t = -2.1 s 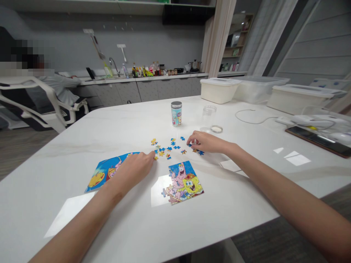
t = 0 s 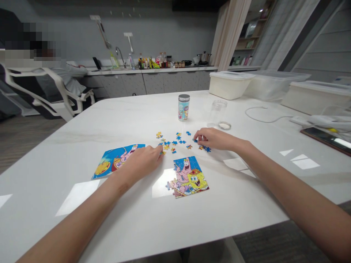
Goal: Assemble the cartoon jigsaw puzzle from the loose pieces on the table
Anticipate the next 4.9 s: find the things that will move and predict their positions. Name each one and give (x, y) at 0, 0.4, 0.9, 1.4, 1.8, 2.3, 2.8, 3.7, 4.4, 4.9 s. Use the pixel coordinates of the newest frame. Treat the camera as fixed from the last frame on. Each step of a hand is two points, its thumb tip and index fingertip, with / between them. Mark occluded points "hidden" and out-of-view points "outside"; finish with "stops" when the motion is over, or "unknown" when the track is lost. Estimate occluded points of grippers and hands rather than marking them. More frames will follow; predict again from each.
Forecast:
orange, pink and blue jigsaw piece: (189, 147) (189, 147) (189, 147) (189, 147) (189, 147) (185, 150) (178, 156) (176, 160) (174, 175) (175, 175)
left hand: (161, 155)/(158, 154) (162, 154)/(158, 156) (161, 154)/(158, 156) (160, 154)/(157, 158) (159, 154)/(156, 158) (162, 153)/(160, 155) (175, 158)/(174, 162) (174, 163)/(174, 165) (172, 174)/(169, 178) (175, 175)/(169, 179)
right hand: (200, 142)/(195, 141) (199, 142)/(195, 141) (201, 140)/(197, 139) (206, 140)/(198, 137) (194, 145)/(191, 144) (187, 151)/(188, 150) (177, 160)/(181, 159) (177, 160)/(177, 160) (187, 176)/(182, 181) (187, 179)/(183, 184)

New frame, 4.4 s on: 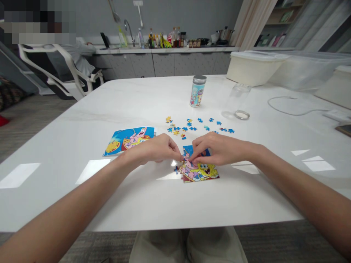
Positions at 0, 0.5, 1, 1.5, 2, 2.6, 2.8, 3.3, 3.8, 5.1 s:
left hand: (181, 159)/(177, 163) (183, 161)/(177, 164) (183, 162)/(176, 164) (183, 163)/(177, 164) (183, 165)/(175, 165) (184, 162)/(176, 162) (183, 151)/(177, 153) (173, 150)/(173, 152) (178, 161)/(179, 159) (162, 142)/(159, 146)
right hand: (197, 162)/(190, 167) (196, 165)/(191, 171) (196, 166)/(192, 170) (197, 167)/(192, 170) (197, 167)/(192, 170) (197, 166)/(192, 170) (197, 161)/(188, 155) (220, 124)/(216, 125) (212, 138)/(215, 135) (235, 126)/(230, 127)

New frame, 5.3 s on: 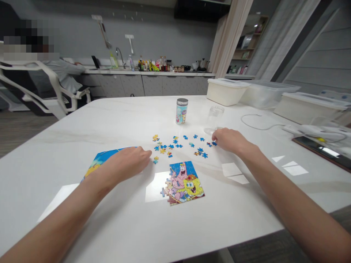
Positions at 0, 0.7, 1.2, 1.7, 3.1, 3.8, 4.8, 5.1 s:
blue patterned jigsaw piece: (179, 145) (179, 145) (179, 146) (185, 152) (169, 174) stops
left hand: (144, 159)/(142, 164) (148, 161)/(153, 160) (148, 161)/(151, 157) (148, 161)/(152, 158) (168, 171)/(168, 175) (169, 176)/(164, 178) (163, 168)/(161, 170) (161, 169)/(162, 169)
right hand: (220, 141)/(214, 141) (219, 140)/(211, 140) (184, 150)/(179, 150) (188, 152)/(182, 150) (182, 174)/(182, 176) (183, 184)/(184, 182) (208, 138)/(205, 140) (207, 140)/(206, 142)

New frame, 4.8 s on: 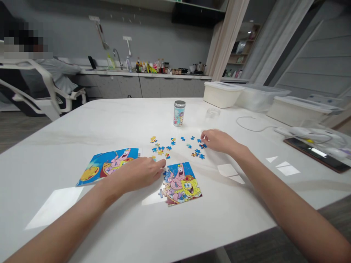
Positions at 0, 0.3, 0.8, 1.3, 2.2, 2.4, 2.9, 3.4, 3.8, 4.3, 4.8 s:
left hand: (160, 169)/(159, 171) (159, 170)/(159, 170) (158, 170)/(159, 172) (159, 173)/(159, 177) (154, 167)/(154, 169) (155, 167)/(155, 170) (156, 168)/(155, 171) (155, 168)/(154, 171) (155, 169)/(155, 171) (149, 162)/(149, 159) (152, 158)/(151, 156)
right hand: (205, 140)/(202, 141) (204, 142)/(203, 143) (201, 158)/(205, 155) (203, 156)/(205, 156) (209, 145)/(204, 146) (208, 144)/(203, 145) (202, 152)/(198, 150) (200, 149)/(199, 150) (195, 151)/(192, 151) (204, 138)/(197, 139) (195, 139)/(192, 138)

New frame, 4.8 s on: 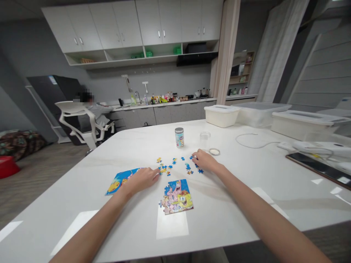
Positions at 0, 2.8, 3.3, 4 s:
blue jigsaw piece: (191, 157) (193, 156) (164, 178) (165, 180)
right hand: (194, 158)/(192, 157) (192, 159)/(192, 157) (168, 180)/(165, 180) (171, 174)/(169, 176)

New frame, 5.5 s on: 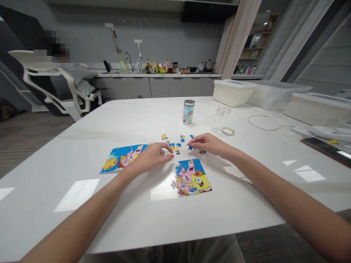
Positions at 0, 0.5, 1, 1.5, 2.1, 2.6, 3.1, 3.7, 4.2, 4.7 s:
blue jigsaw piece: (190, 148) (180, 153) (176, 159) (179, 156) (188, 151) stops
left hand: (173, 156)/(172, 156) (181, 158)/(179, 161) (176, 159)/(174, 161) (176, 153)/(173, 158) (157, 148)/(158, 150) (158, 149)/(159, 151) (159, 150)/(160, 152) (162, 151)/(161, 155) stops
right hand: (191, 146)/(188, 147) (181, 155)/(180, 153) (183, 155)/(181, 156) (183, 157)/(181, 159) (192, 150)/(187, 151) (199, 143)/(193, 145) (212, 138)/(207, 137) (212, 139)/(207, 140) stops

